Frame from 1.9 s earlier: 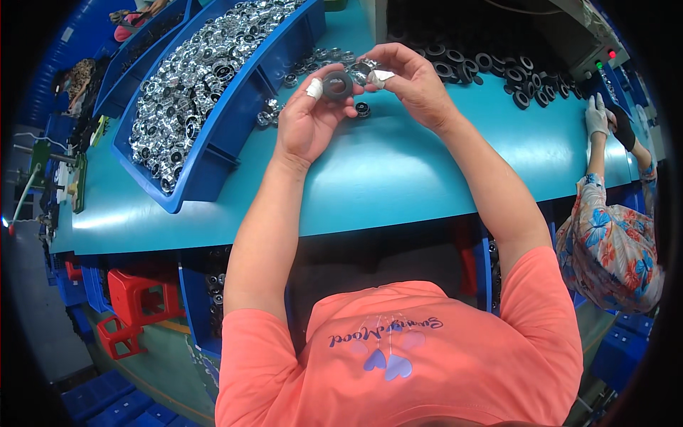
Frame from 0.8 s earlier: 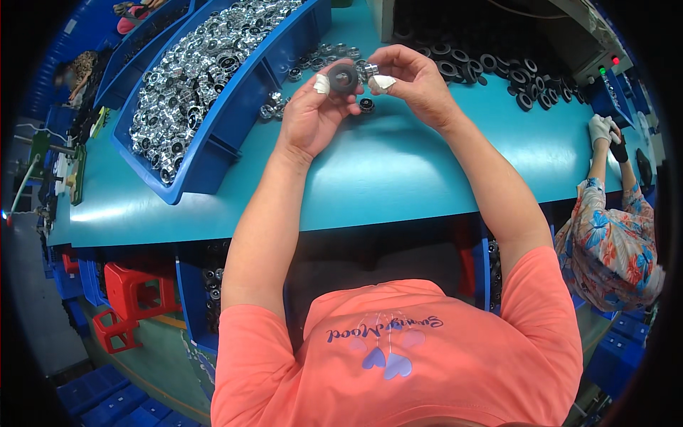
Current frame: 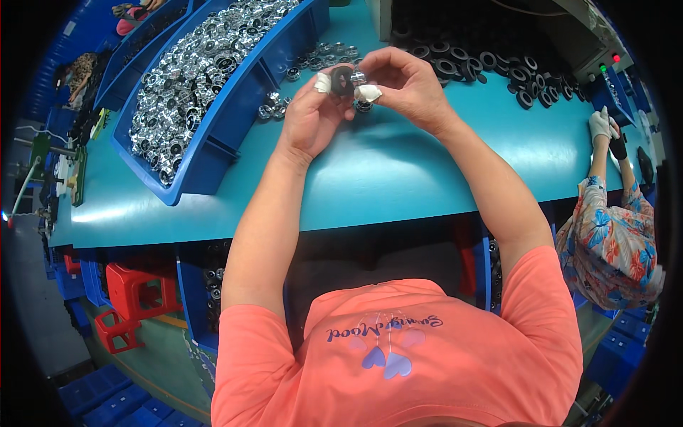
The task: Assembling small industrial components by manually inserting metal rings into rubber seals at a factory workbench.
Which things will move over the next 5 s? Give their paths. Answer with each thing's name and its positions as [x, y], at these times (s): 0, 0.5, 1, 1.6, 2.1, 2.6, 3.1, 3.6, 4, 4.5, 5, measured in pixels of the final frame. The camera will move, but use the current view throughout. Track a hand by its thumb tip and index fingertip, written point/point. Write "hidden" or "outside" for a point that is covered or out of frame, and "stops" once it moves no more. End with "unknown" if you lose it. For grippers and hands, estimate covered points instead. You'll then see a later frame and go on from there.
black rubber ring: [341, 81] [348, 81] [337, 81] [338, 86] [345, 89] [359, 87] [358, 89] [358, 82] [353, 80] [356, 81] [351, 84]
chrome metal ring: [359, 79] [365, 85] [346, 85] [345, 88] [353, 88] [361, 88] [360, 88] [360, 81] [354, 79] stops
left hand: [324, 78]/[349, 69] [350, 81]/[362, 72] [340, 80]/[349, 70] [345, 84]/[349, 72] [342, 83]/[353, 77] [363, 105]/[360, 66] [365, 104]/[362, 72] [368, 98]/[358, 65] [364, 95]/[355, 67] [366, 97]/[353, 67] [365, 102]/[348, 74]
right hand: [363, 94]/[361, 71] [366, 95]/[361, 75] [357, 92]/[347, 81] [359, 100]/[350, 88] [360, 101]/[356, 90] [366, 90]/[358, 82] [360, 89]/[357, 83] [368, 74]/[358, 61] [372, 81]/[355, 59] [373, 78]/[358, 61] [389, 62]/[380, 47]

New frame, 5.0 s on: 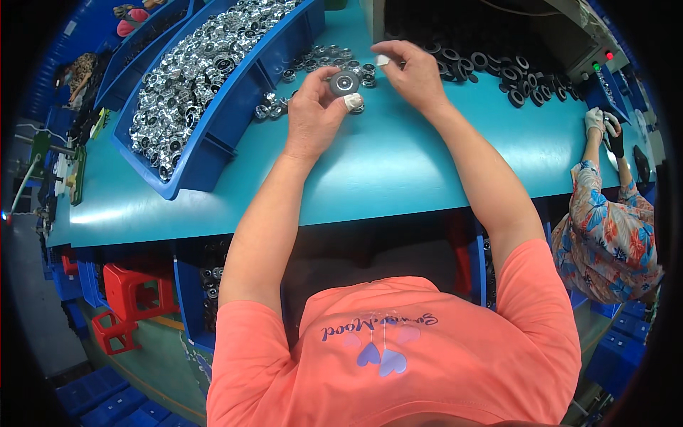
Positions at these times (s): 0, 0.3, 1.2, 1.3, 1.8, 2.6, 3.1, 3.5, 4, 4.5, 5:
black rubber ring: [344, 83] [310, 116] hidden hidden hidden hidden hidden hidden hidden hidden hidden
chrome metal ring: [345, 83] [311, 116] hidden hidden hidden hidden hidden hidden hidden hidden hidden
black rubber ring: hidden hidden [344, 77] [338, 77] [317, 72] [322, 76] [328, 72] [351, 74] [353, 80] [337, 72] [336, 71]
chrome metal ring: [357, 108] [357, 108] [357, 108] [357, 108] [353, 104] [351, 78] [368, 79] [370, 85] [372, 76] [374, 68] [371, 63]
left hand: [357, 101]/[341, 74] [320, 138]/[301, 107] [325, 64]/[348, 55] [317, 68]/[341, 57] [294, 67]/[313, 51] [298, 70]/[319, 59] [327, 74]/[326, 57] [356, 93]/[343, 73] [357, 95]/[351, 84] [326, 78]/[339, 67] [320, 76]/[331, 58]
right hand: [381, 63]/[373, 49] [401, 69]/[400, 53] [357, 90]/[361, 67] [360, 79]/[363, 62] [353, 117]/[350, 98] [362, 90]/[348, 68] [366, 74]/[349, 72] [364, 72]/[350, 74] [362, 76]/[355, 82] [383, 57]/[369, 50] [374, 62]/[358, 52]

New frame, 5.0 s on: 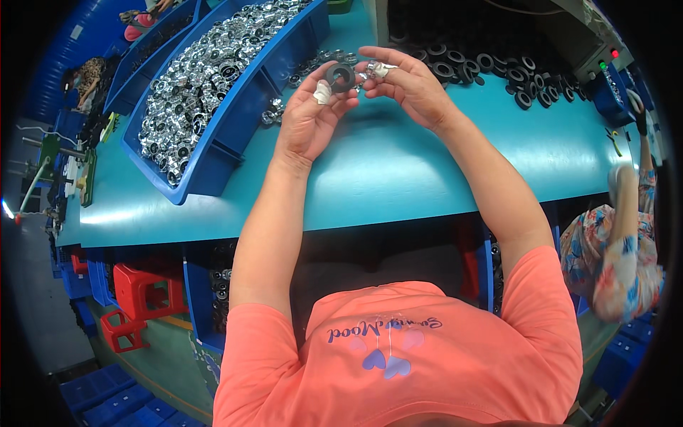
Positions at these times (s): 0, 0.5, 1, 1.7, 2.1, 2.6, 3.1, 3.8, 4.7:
black rubber ring: [339, 78] [340, 79] [340, 79] [346, 81] [345, 84] [345, 83] [353, 81] [361, 82] [346, 80]
chrome metal ring: [374, 69] [369, 71] [371, 69] [369, 78] [367, 80] [368, 82] [379, 96] [386, 95] hidden
left hand: [323, 84]/[334, 64] [328, 90]/[335, 66] [326, 85]/[336, 65] [354, 96]/[329, 63] [356, 97]/[324, 62] [357, 96]/[325, 64] [360, 103]/[340, 74] [359, 102]/[350, 78] [335, 85]/[349, 77]
right hand: [376, 68]/[361, 58] [376, 73]/[360, 57] [382, 73]/[363, 55] [371, 87]/[369, 72] [370, 94]/[365, 75] [371, 85]/[363, 77] [371, 76]/[357, 81] [371, 73]/[359, 83] [365, 78]/[355, 74]

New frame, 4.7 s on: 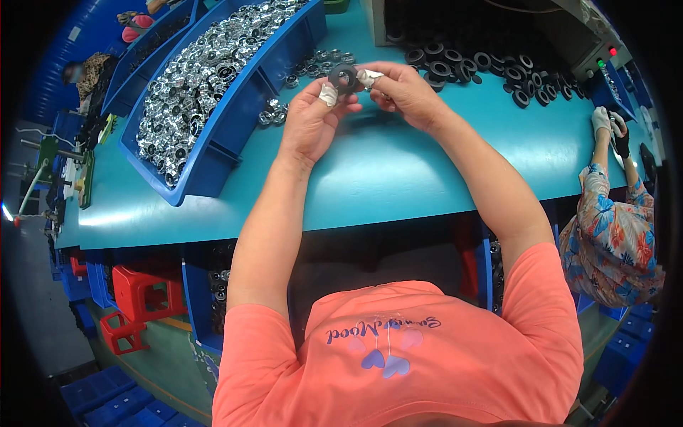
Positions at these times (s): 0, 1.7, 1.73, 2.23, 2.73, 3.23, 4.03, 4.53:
chrome metal ring: hidden [371, 70] [368, 70] [360, 74] [354, 86] [341, 89] [342, 91] [341, 84]
left hand: [333, 84]/[347, 77] [316, 81]/[344, 70] [315, 81]/[344, 70] [317, 80]/[348, 74] [328, 82]/[352, 74] [343, 86]/[345, 69] [345, 84]/[347, 73] [335, 80]/[343, 70]
right hand: [362, 77]/[353, 73] [371, 80]/[362, 60] [371, 80]/[362, 61] [362, 83]/[358, 66] [360, 96]/[353, 77] [364, 94]/[350, 72] [357, 94]/[345, 79] [358, 89]/[344, 73]

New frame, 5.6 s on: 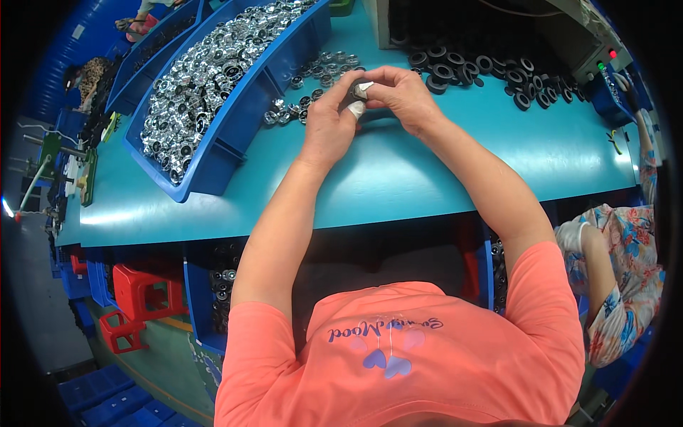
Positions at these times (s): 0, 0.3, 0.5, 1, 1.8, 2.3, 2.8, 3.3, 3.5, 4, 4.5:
black rubber ring: [357, 92] [355, 86] [354, 87] [351, 86] [353, 79] [345, 86] [351, 79] [358, 89] [359, 86] [429, 39] [588, 130]
chrome metal ring: [360, 91] [356, 85] [355, 86] [353, 86] [354, 83] [350, 89] [352, 79] [361, 87] [361, 85] [431, 39] [589, 131]
left hand: [358, 106]/[361, 72] [361, 100]/[358, 68] [354, 96]/[356, 72] [364, 101]/[355, 69] [352, 90]/[352, 72] [343, 89]/[348, 76] [360, 94]/[350, 65] [361, 108]/[359, 75] [364, 104]/[359, 72] [362, 106]/[358, 78] [363, 113]/[367, 92]
right hand: [362, 90]/[358, 81] [367, 85]/[358, 77] [368, 86]/[358, 78] [367, 80]/[355, 75] [365, 94]/[355, 73] [367, 96]/[351, 81] [366, 81]/[355, 82] [362, 89]/[357, 91] [365, 82]/[358, 89] [450, 44]/[438, 47] [591, 136]/[588, 132]

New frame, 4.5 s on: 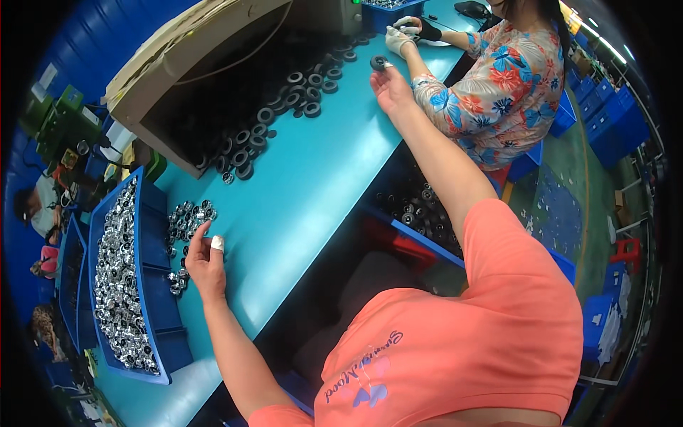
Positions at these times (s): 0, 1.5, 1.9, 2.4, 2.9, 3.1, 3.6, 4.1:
black rubber ring: [379, 64] [379, 77] [380, 77] [382, 74] [380, 76] stops
chrome metal ring: [380, 63] [379, 75] [380, 76] [382, 73] [381, 73] [381, 73] [380, 72] [378, 78]
right hand: [385, 64]/[381, 65] [374, 79]/[388, 69] [376, 82]/[388, 78] [383, 68]/[382, 62] [380, 75]/[376, 72] [386, 72]/[379, 70] [388, 83]/[378, 69] [379, 74]/[374, 74]

